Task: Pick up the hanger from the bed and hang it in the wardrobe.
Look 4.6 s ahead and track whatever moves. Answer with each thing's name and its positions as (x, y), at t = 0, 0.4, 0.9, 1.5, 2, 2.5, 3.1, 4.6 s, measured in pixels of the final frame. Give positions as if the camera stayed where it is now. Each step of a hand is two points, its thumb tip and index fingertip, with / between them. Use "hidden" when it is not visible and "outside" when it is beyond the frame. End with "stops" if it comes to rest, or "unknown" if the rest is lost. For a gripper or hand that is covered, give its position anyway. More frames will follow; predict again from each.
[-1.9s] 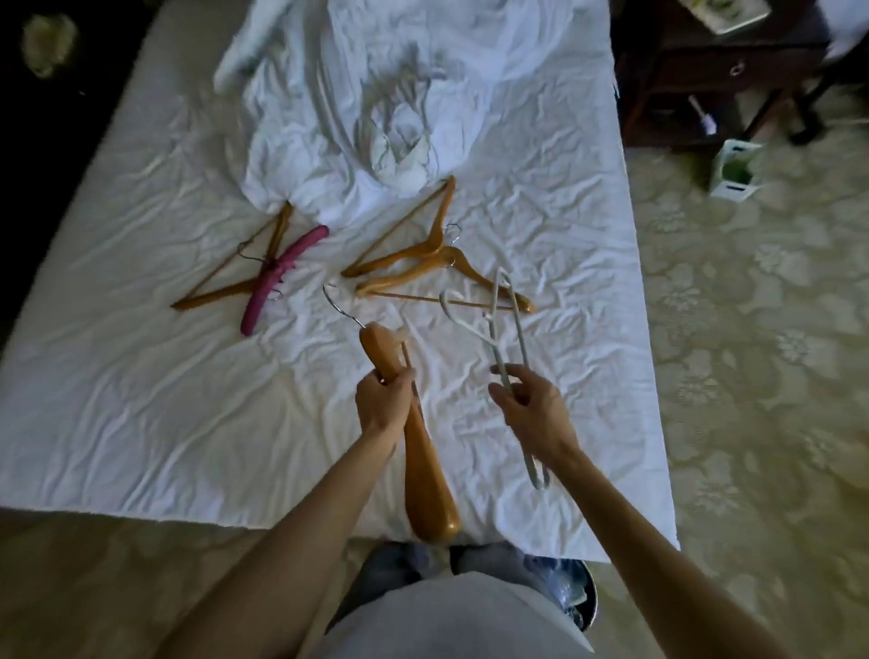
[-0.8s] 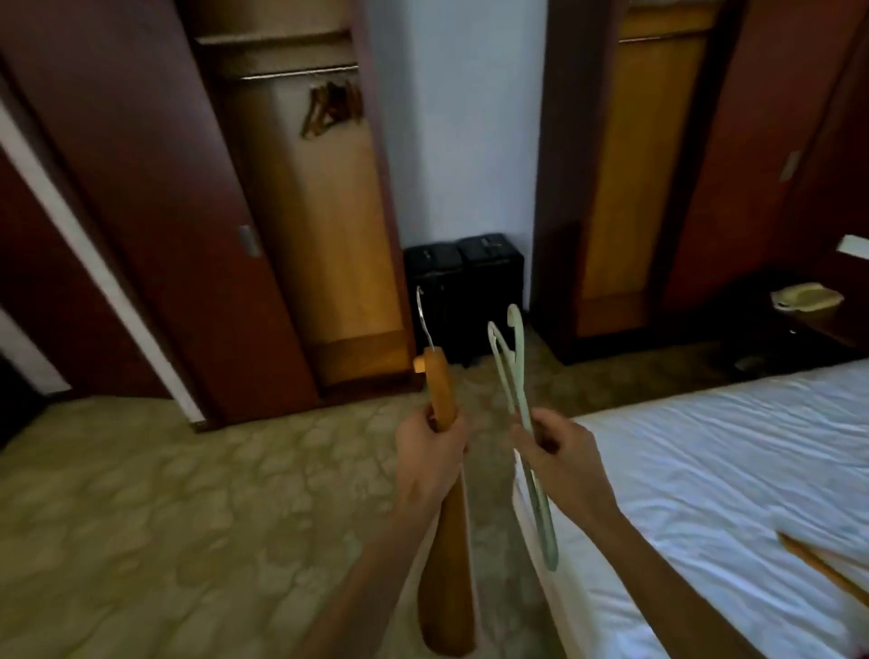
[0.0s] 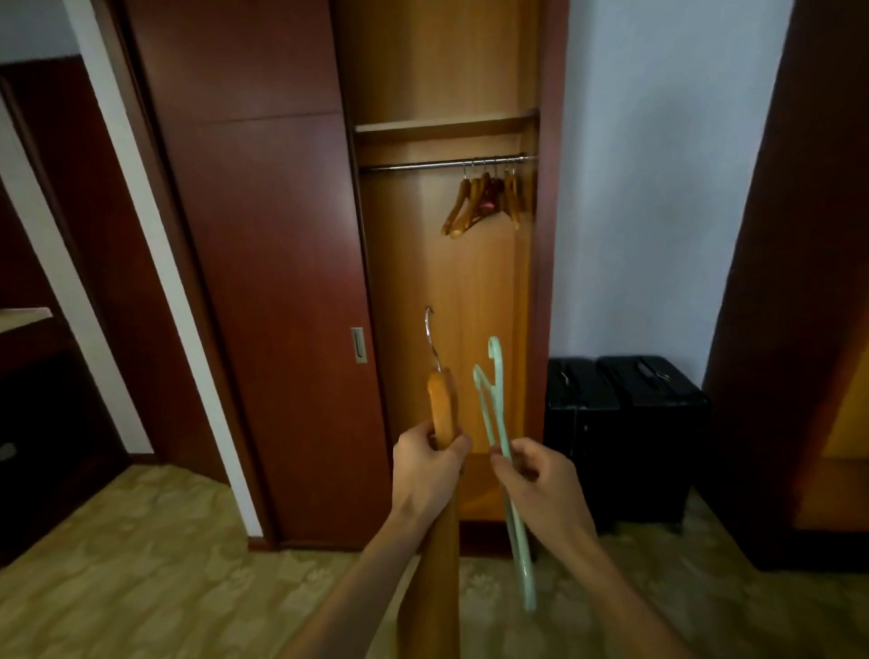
wide wooden hanger: (443, 424) (410, 317) (402, 272) (409, 208) (427, 184) (439, 193) (449, 197) hidden
pale green plastic hanger: (501, 442) (441, 321) (421, 278) (424, 208) (439, 180) (453, 187) (459, 191) hidden
left hand: (466, 436)/(466, 453) (421, 328)/(421, 334) (411, 281)/(409, 287) (415, 210)/(416, 216) (431, 187)/(432, 193) (446, 196)/(445, 202) (457, 200)/(455, 206) (442, 425)/(443, 429)
right hand: (488, 453)/(486, 452) (434, 328)/(433, 333) (416, 282)/(418, 289) (420, 209)/(421, 215) (437, 176)/(438, 179) (451, 186)/(453, 190) (455, 188)/(462, 191) (463, 431)/(462, 438)

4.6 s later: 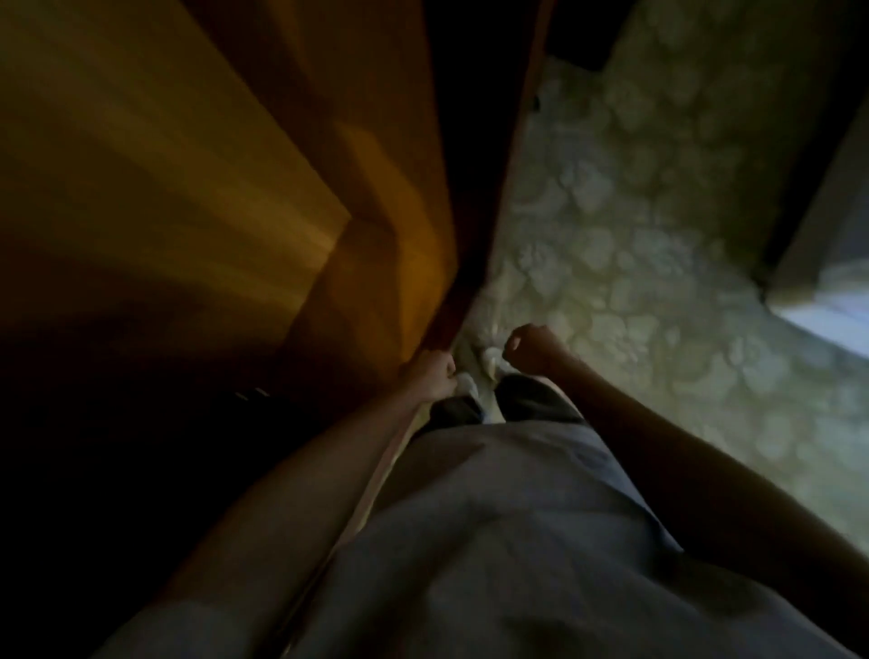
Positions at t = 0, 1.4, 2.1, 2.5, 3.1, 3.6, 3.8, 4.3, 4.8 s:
left hand: (455, 380)/(450, 377) (761, 446)/(749, 449) outside outside outside outside outside outside outside
right hand: (507, 354)/(512, 361) (823, 608)/(799, 607) outside outside outside outside outside outside outside

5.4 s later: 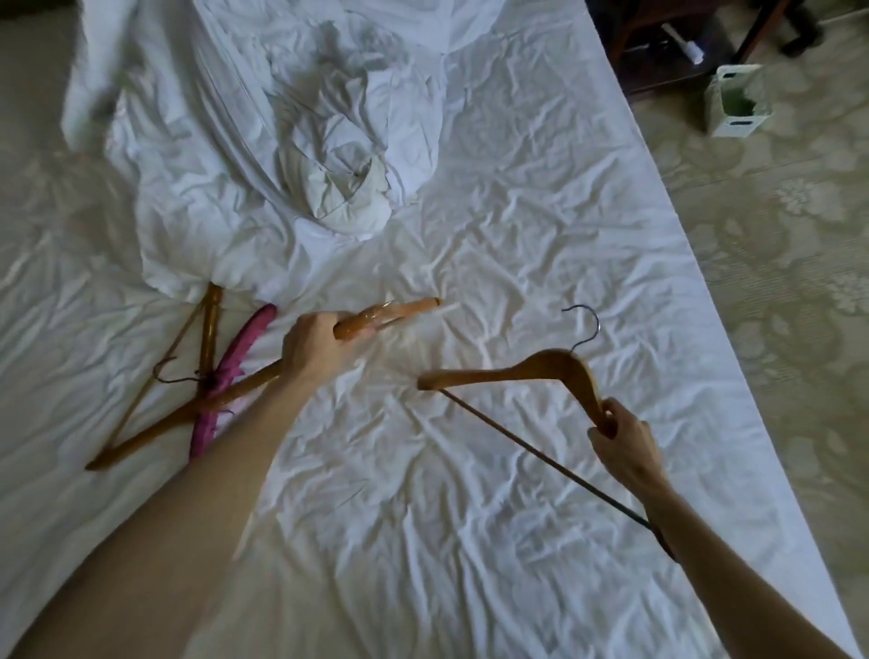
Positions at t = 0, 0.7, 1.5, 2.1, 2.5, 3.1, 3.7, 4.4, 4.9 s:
slim wooden hanger: (342, 330) (429, 376) (232, 533) hidden hidden hidden hidden hidden hidden
wide wooden hanger: (554, 374) (536, 371) (371, 502) hidden hidden hidden hidden hidden hidden
left hand: (375, 330)/(357, 330) (459, 431)/(428, 412) (246, 577)/(281, 599) unknown
right hand: (596, 435)/(593, 420) (547, 418)/(549, 415) (373, 658)/(386, 655) unknown

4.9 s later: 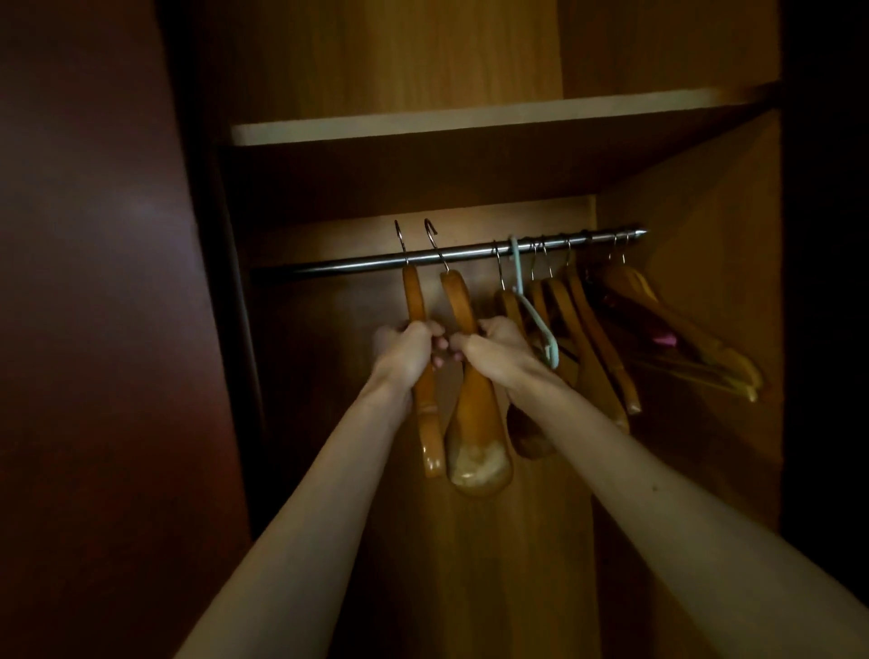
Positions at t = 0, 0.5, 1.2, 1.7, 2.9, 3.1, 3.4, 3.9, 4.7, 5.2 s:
slim wooden hanger: (417, 319) (446, 316) (465, 317) (457, 319) (475, 341) (475, 341) hidden hidden hidden hidden
wide wooden hanger: (464, 323) (477, 310) (499, 311) (491, 315) (499, 352) (499, 352) hidden hidden hidden hidden
left hand: (434, 332)/(446, 341) (459, 333)/(470, 338) (479, 330)/(489, 338) (479, 330)/(486, 329) (507, 525)/(507, 511) outside outside unknown
right hand: (453, 342)/(452, 353) (469, 325)/(468, 327) (493, 323)/(497, 331) (485, 326)/(490, 342) (575, 468)/(578, 463) outside outside unknown

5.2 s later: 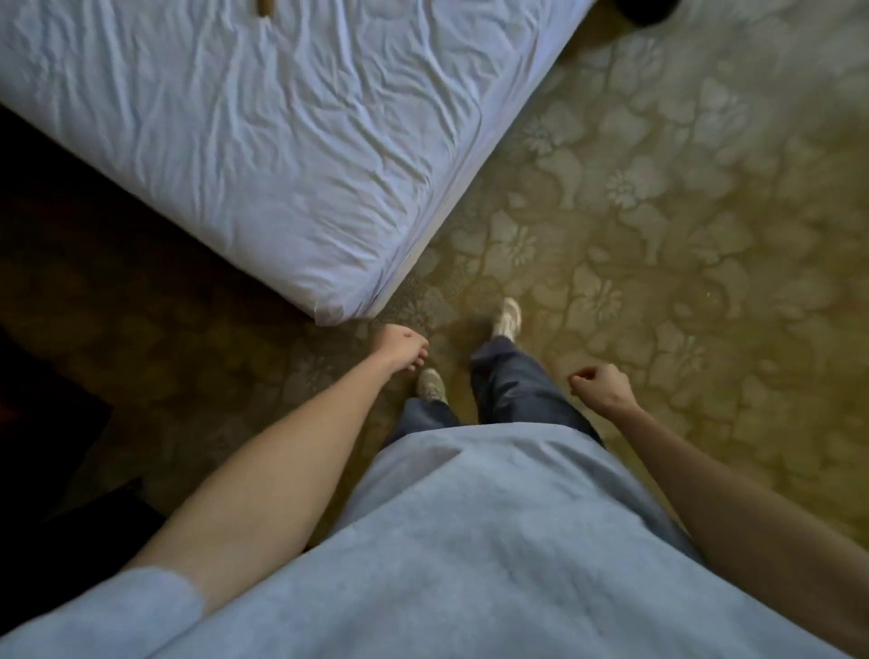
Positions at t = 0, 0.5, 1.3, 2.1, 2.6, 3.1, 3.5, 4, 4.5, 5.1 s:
slim wooden hanger: (265, 7) (265, 7) (265, 7) (265, 7) outside outside outside outside outside outside
left hand: (423, 343)/(426, 352) (492, 148)/(501, 154) (438, 28)/(450, 28) outside outside outside outside outside outside outside
right hand: (578, 384)/(578, 396) (640, 141)/(637, 157) outside outside outside outside outside outside outside outside

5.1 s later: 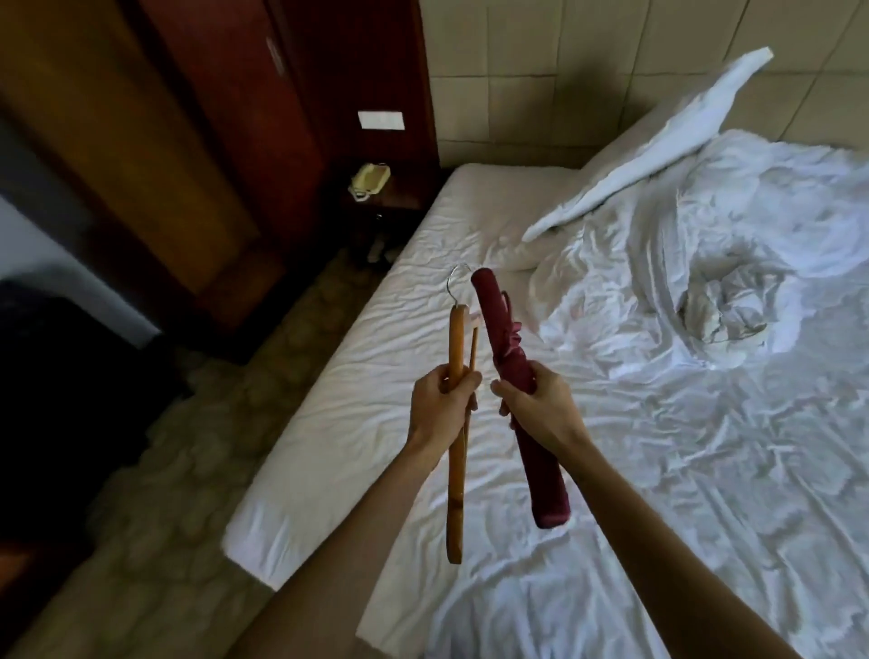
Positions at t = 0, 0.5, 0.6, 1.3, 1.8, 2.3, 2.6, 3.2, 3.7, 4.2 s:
slim wooden hanger: (458, 370) (15, 512) outside outside outside outside hidden hidden outside outside
dark pink padded hanger: (513, 367) (101, 460) outside outside outside outside hidden outside outside outside
left hand: (476, 372)/(475, 388) (59, 515)/(66, 527) outside outside outside outside unknown
right hand: (495, 386)/(503, 381) (81, 505)/(95, 490) outside outside outside outside unknown

